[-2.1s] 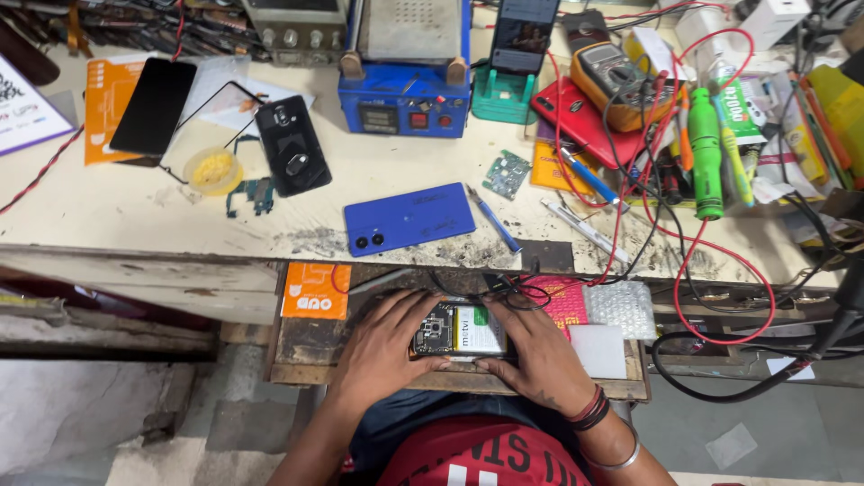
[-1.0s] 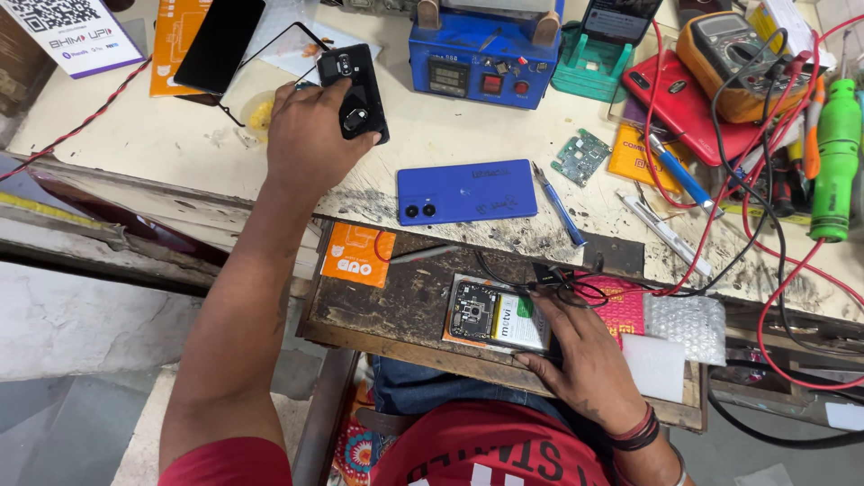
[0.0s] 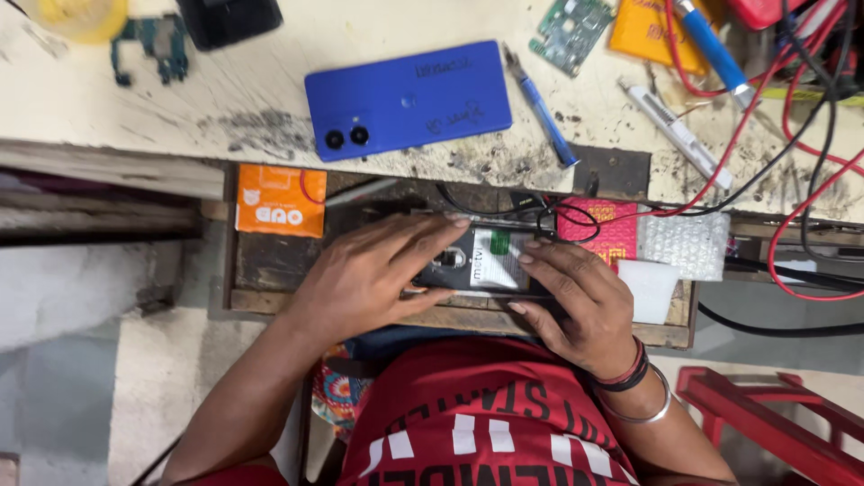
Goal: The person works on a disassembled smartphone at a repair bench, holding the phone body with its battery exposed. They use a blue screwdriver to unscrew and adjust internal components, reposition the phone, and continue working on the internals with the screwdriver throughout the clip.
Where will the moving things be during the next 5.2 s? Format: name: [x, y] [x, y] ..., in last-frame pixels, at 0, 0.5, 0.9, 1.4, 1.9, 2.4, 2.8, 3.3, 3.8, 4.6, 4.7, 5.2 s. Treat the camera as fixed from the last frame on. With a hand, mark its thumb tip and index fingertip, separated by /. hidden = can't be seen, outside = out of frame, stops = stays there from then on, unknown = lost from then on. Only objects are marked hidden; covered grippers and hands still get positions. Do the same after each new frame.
left hand: [449, 296]/[463, 222] [448, 295]/[458, 206] [439, 273]/[440, 203] [431, 269]/[438, 231] [434, 274]/[435, 234] [430, 279]/[434, 237] [436, 273]/[433, 242] [434, 277]/[435, 237] [435, 273]/[442, 230] stops
right hand: [508, 301]/[525, 256] [463, 293]/[461, 233] [466, 299]/[447, 252] [461, 290]/[442, 250] [462, 291]/[438, 252] [463, 287]/[433, 257] [460, 288]/[434, 256] [464, 287]/[440, 259] [467, 287]/[440, 259] [455, 282]/[455, 252] stops

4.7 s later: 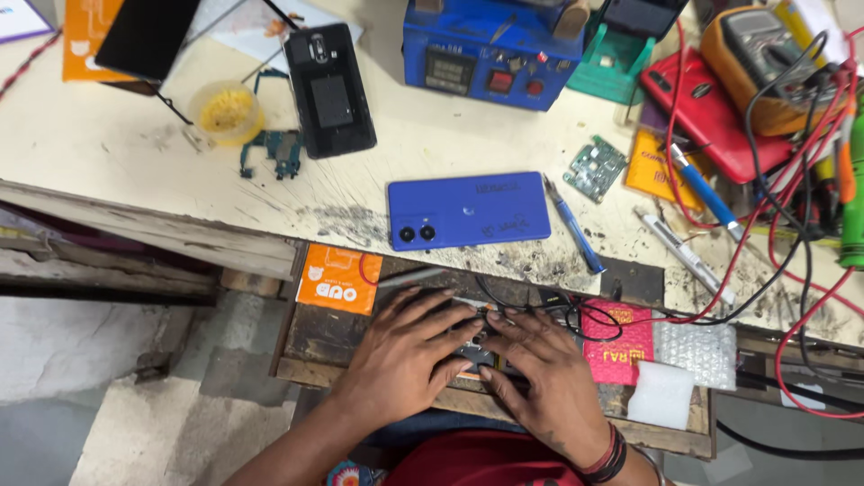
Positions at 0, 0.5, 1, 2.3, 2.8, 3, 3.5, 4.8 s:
left hand: [466, 367]/[476, 323] [464, 363]/[474, 322] [464, 363]/[467, 318] [454, 360]/[468, 316] [455, 360]/[470, 315] [453, 361]/[470, 316] [459, 359]/[464, 307] [459, 356]/[461, 338]
right hand: [484, 372]/[489, 344] [483, 368]/[484, 342] [481, 367]/[492, 331] [476, 372]/[497, 319] [478, 371]/[496, 318] [477, 372]/[496, 317] [477, 371]/[487, 319] [485, 376]/[491, 322]

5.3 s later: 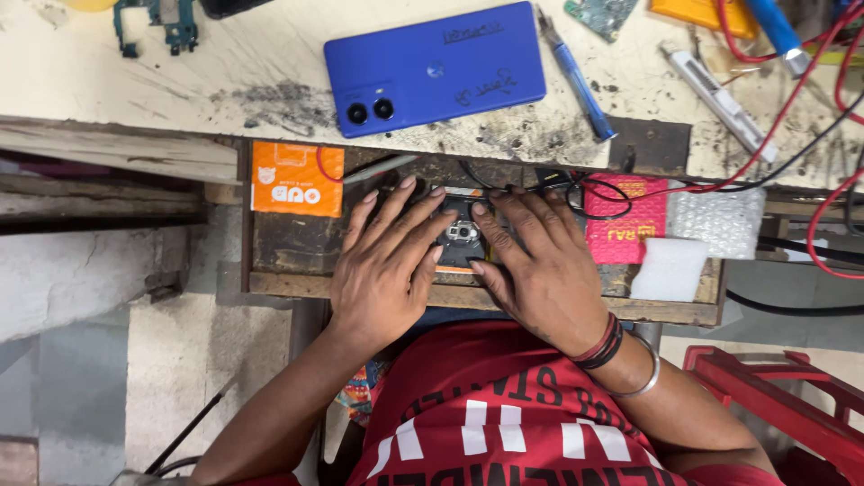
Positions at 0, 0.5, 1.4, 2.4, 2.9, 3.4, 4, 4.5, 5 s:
blue precision screwdriver: [576, 77] [576, 77] [680, 83] [693, 120] [681, 118] [669, 118] [631, 174] [590, 202] [578, 198]
blue smartphone with handwriting: [435, 70] [435, 70] [432, 64] [452, 25] stops
left hand: [443, 250]/[449, 211] [465, 276]/[459, 190] [434, 156]/[448, 114] [326, 17]/outside outside outside [470, 154]/[465, 147] [486, 188]/[479, 173] [493, 191]/[493, 173]
right hand: [474, 266]/[478, 207] [620, 212]/[627, 182] [706, 112]/[724, 120] [717, 140]/[733, 139] [701, 141]/[722, 131] [689, 134]/[704, 138] [653, 176]/[675, 170] [615, 214]/[653, 197] [604, 202]/[639, 193]

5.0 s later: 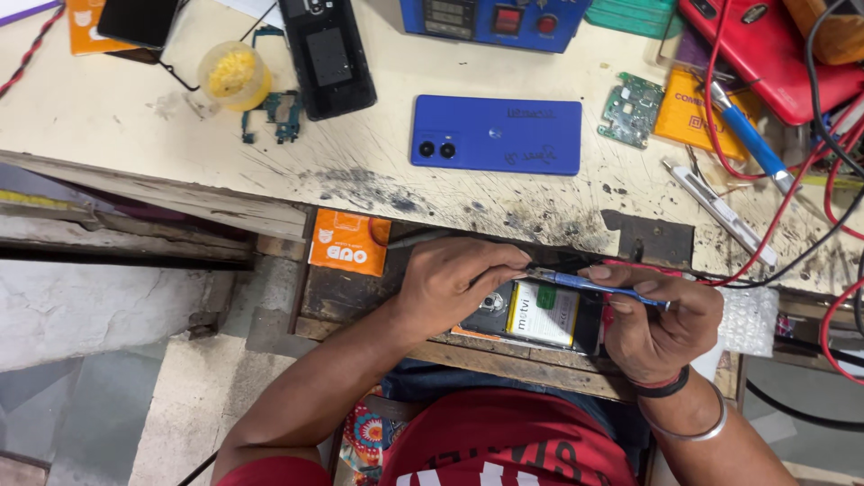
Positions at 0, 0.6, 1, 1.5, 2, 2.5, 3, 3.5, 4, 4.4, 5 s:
blue precision screwdriver: [597, 286] [589, 283] [573, 279] [600, 287] [575, 304] [555, 306] [526, 304] [519, 300] [524, 298] [529, 296] [534, 294]
left hand: [520, 272]/[521, 256] [521, 267]/[520, 252] [519, 266]/[525, 249] [521, 285]/[532, 260] [506, 287]/[514, 268] [502, 281]/[512, 266] [505, 285]/[520, 261] [505, 282]/[522, 256] [507, 275]/[523, 254] stops
right hand: [623, 292]/[656, 287] [610, 289]/[641, 284] [576, 284]/[609, 272] [605, 290]/[653, 272] [572, 311]/[606, 277] [547, 314]/[572, 286] [530, 326]/[534, 306] [525, 320]/[521, 300] [527, 320]/[519, 302] [521, 319]/[512, 297] [532, 300]/[526, 274]

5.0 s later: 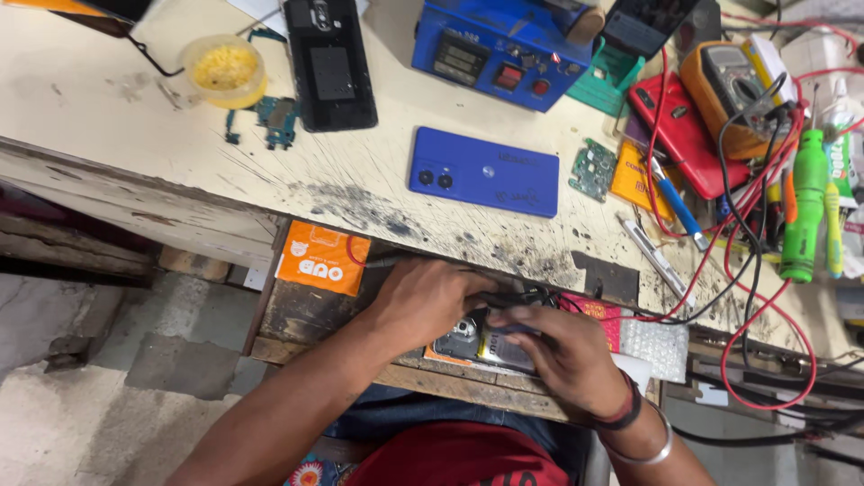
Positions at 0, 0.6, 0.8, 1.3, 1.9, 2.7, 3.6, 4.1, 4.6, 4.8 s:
disassembled smartphone with exposed battery: [493, 342] [495, 336] [496, 335] [494, 336] [494, 371] stops
blue precision screwdriver: [514, 328] [423, 106] [395, 90] [476, 146] [570, 303] [562, 304] [558, 313] [587, 305] [504, 334] [498, 333]
left hand: [477, 305]/[493, 287] [488, 304]/[493, 289] [488, 305]/[489, 293] [492, 301]/[493, 289] [495, 335]/[492, 297] [488, 316]/[485, 302] [486, 315]/[483, 303] [477, 311]/[478, 284] [443, 300]/[471, 282] [439, 299]/[472, 281]
right hand: [509, 334]/[510, 309] [420, 109]/[439, 93] [387, 92]/[405, 81] [483, 152]/[511, 131] [572, 305]/[611, 289] [564, 302]/[598, 288] [555, 311]/[594, 303] [581, 300]/[630, 291] [497, 340]/[527, 314] [489, 339]/[519, 313]

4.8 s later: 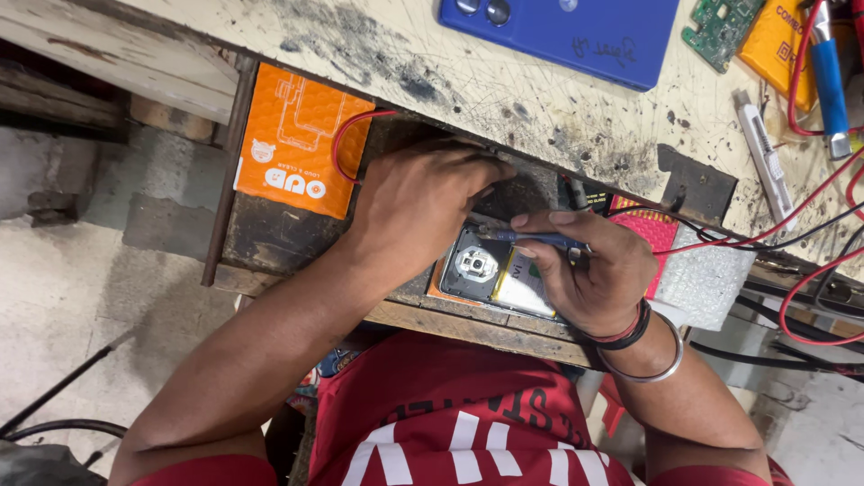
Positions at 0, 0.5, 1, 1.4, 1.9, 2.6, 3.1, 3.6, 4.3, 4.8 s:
disassembled smartphone with exposed battery: [516, 275] [508, 278] [507, 280] [508, 282] [506, 285] [509, 286] [500, 280] [488, 282] [503, 287] [529, 298]
blue precision screwdriver: [535, 238] [505, 240] [475, 242] [477, 237] [502, 242] [511, 251] [518, 258] [488, 269] [514, 261] [534, 393]
left hand: [461, 187]/[507, 167] [464, 180]/[503, 157] [459, 176]/[496, 149] [457, 178]/[498, 152] [455, 181]/[495, 153] [454, 183]/[495, 155] [484, 200]/[498, 161] [480, 204]/[496, 166] [475, 204]/[497, 163] [494, 186]/[501, 156]
right hand: [521, 244]/[569, 217] [485, 249]/[483, 235] [501, 242]/[493, 244] [477, 259]/[490, 229] [467, 253]/[504, 217] [486, 251]/[485, 243] [499, 268]/[549, 228] [480, 275]/[503, 265] [505, 265]/[546, 239] [519, 419]/[508, 373]

